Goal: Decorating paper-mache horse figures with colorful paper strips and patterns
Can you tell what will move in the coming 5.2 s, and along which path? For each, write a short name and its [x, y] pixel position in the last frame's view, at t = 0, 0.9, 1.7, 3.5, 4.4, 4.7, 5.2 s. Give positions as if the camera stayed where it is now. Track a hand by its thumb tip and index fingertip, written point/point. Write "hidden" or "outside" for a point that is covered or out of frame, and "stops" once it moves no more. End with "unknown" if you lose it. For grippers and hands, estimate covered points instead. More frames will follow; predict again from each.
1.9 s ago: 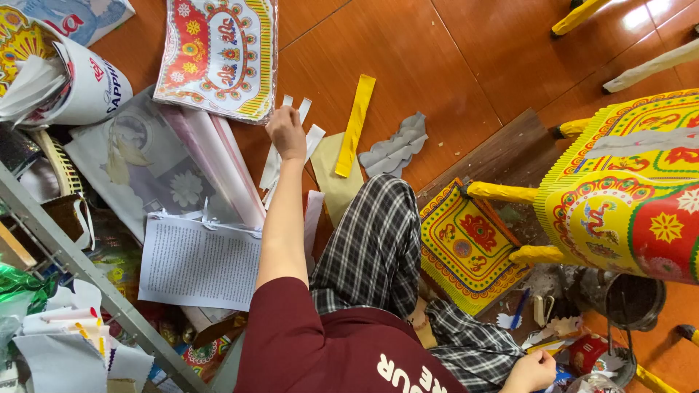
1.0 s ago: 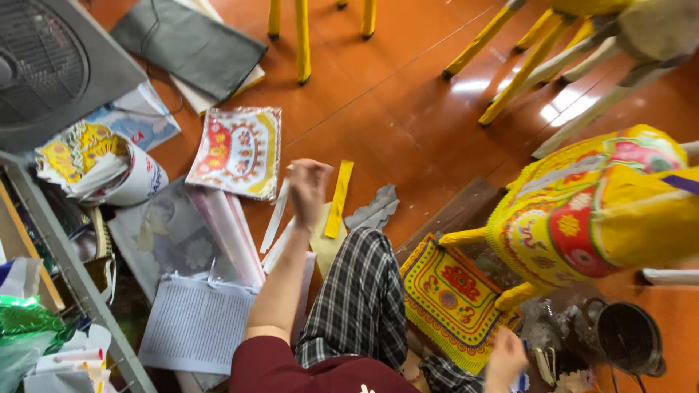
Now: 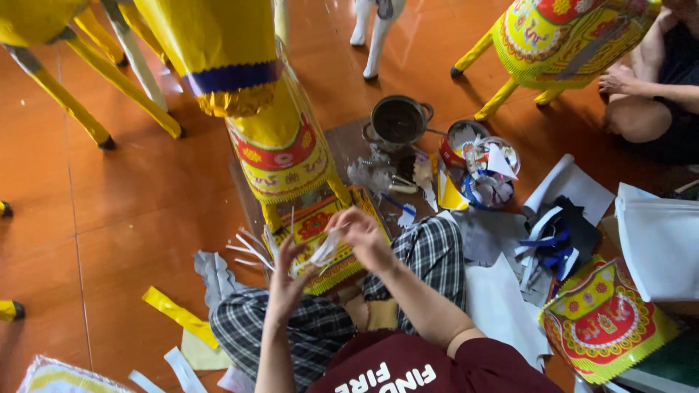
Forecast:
bunch of white paper strips: [262, 251] [268, 260] [267, 257] hidden [148, 378] stops
white fringed paper strip: hidden hidden hidden [323, 243] [296, 249] [302, 256] [307, 268]
white fringed paper strip: hidden [367, 234] [404, 212] [325, 243] [302, 248] [313, 245] [383, 187]
left hand: [318, 269]/[291, 235] [315, 258]/[313, 242] [294, 284]/[284, 291] unknown
right hand: [335, 234]/[337, 226] [382, 214]/[388, 210] [438, 190]/[440, 180] [327, 239]/[324, 235] [304, 251]/[303, 247] [325, 234]/[320, 231] [378, 147]/[376, 141]

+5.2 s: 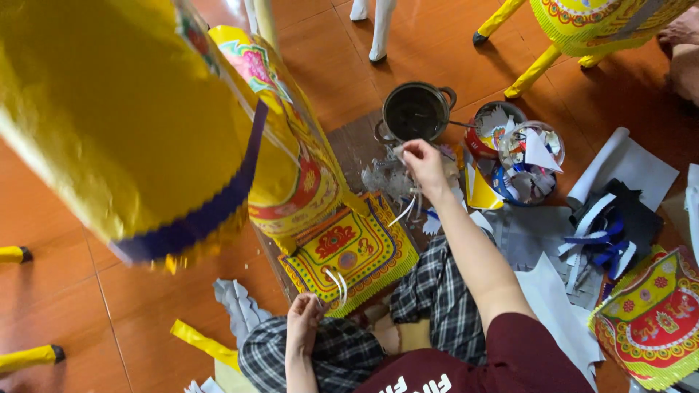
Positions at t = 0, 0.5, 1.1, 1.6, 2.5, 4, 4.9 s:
white fringed paper strip: [336, 286] [338, 321] [330, 296] [313, 302] [312, 316] [161, 247] [159, 244]
white fringed paper strip: [411, 199] [431, 152] [396, 157] [337, 261] [330, 307] [269, 266] [258, 242]
left hand: [313, 297]/[314, 297] [323, 305]/[321, 302] [321, 283]/[321, 274] [317, 280]/[318, 266] [313, 312]/[313, 286] [141, 217]/[90, 207] [129, 238]/[80, 212]
right hand: [402, 154]/[400, 146] [391, 122]/[391, 130] [398, 142]/[392, 133] [341, 262]/[331, 258] [325, 302]/[315, 310] [221, 193]/[209, 184] [259, 178]/[226, 175]

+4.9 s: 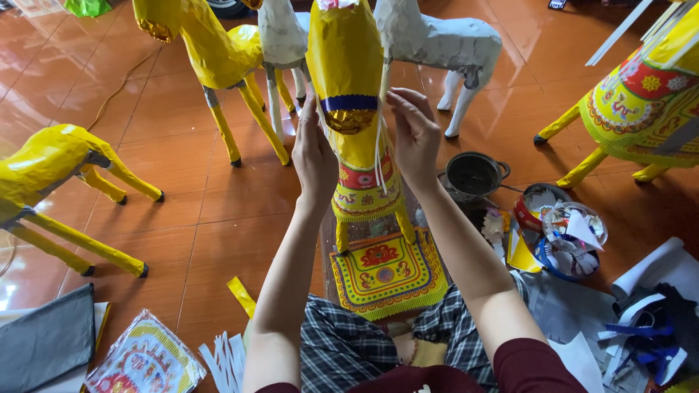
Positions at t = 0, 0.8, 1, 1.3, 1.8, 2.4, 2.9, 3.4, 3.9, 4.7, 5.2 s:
white fringed paper strip: [325, 136] [335, 149] [366, 156] stops
white fringed paper strip: [380, 142] [385, 143] [405, 135] stops
white jagged paper forelock: hidden hidden hidden hidden [512, 243] [495, 247] [512, 253] [489, 235] [456, 257] [433, 244] [432, 243]
blue and white paper eye: hidden hidden hidden hidden hidden hidden hidden [486, 234] [451, 259] [434, 252] [431, 255]
left hand: [316, 126]/[314, 98] [320, 126]/[304, 99] [304, 157]/[279, 136] [317, 260]/[309, 247] [328, 279]/[326, 271] [326, 285]/[325, 278] [340, 293]/[339, 285] [411, 261]/[417, 255] [447, 261]/[444, 242] [435, 264]/[430, 254] [427, 266]/[427, 258]
right hand: [396, 105]/[386, 93] [389, 114]/[379, 98] [404, 152]/[401, 140] [444, 249]/[444, 246] [519, 257]/[519, 258] [503, 264]/[507, 263] [512, 272]/[511, 272] [470, 251]/[468, 253] [439, 274]/[437, 276] [437, 258]/[446, 254] [431, 259]/[432, 253]

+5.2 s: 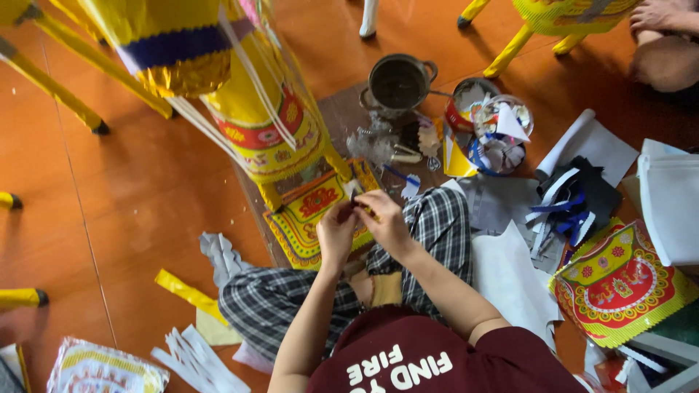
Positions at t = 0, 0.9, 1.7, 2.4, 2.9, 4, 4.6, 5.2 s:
white jagged paper forelock: [352, 190] [355, 249] [355, 254] hidden hidden hidden hidden hidden
blue and white paper eye: [355, 202] [372, 205] hidden hidden hidden [192, 176] outside outside
blue and white paper eye: [434, 164] [434, 164] [434, 164] [432, 156] [436, 162] [428, 164] [335, 93] outside
left hand: [353, 214]/[352, 205] [344, 254]/[351, 239] [310, 240]/[307, 238] [283, 254]/[280, 251] [289, 252]/[286, 250] [191, 176]/[180, 174] outside outside
right hand: [355, 207]/[355, 201] [378, 208]/[374, 202] [371, 203]/[373, 203] [437, 161]/[438, 157] [436, 165]/[438, 164] [430, 162]/[430, 158] [338, 92]/[342, 83] outside

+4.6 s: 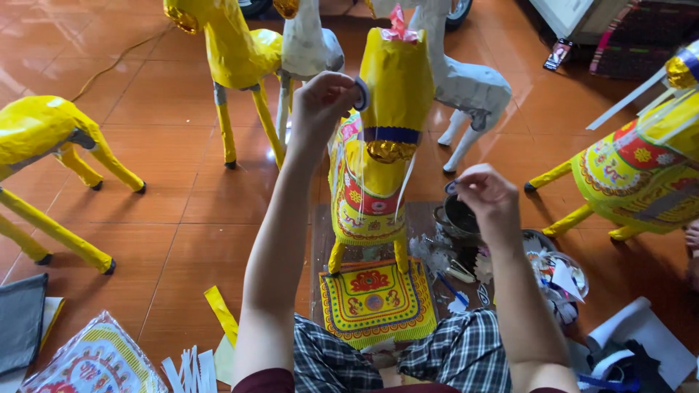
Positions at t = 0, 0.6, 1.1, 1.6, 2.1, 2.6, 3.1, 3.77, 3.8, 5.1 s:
blue and white paper eye: [452, 188] [433, 98] [428, 98] [430, 97] [429, 99] [436, 95] [449, 114] stops
left hand: [363, 92]/[354, 85] [356, 94]/[353, 91] [342, 111]/[350, 89] [349, 110]/[365, 81] [339, 106]/[359, 75] [341, 103]/[364, 71] [327, 116]/[343, 77] [307, 303]/[308, 298] [309, 302]/[310, 297] [268, 308]/[270, 305]
right hand: [453, 189]/[459, 184] [436, 97]/[440, 96] [426, 98]/[433, 98] [421, 97]/[426, 80] [423, 95]/[426, 77] [425, 97]/[425, 79] [437, 117]/[444, 96] [534, 323]/[531, 322] [535, 323]/[531, 321] [363, 336]/[362, 327]

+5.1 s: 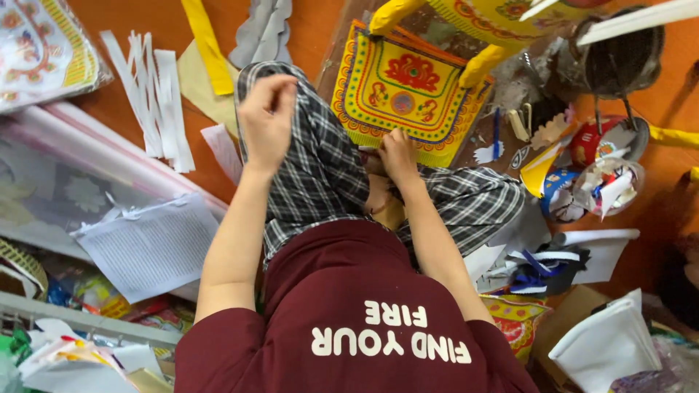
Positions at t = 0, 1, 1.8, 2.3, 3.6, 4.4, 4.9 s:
white jagged paper forelock: [384, 142] [439, 173] outside hidden hidden hidden hidden
left hand: [291, 86]/[297, 85] [439, 160]/[437, 151] [618, 188]/outside unknown
right hand: [380, 153]/[384, 145] [465, 167]/[474, 143] outside unknown

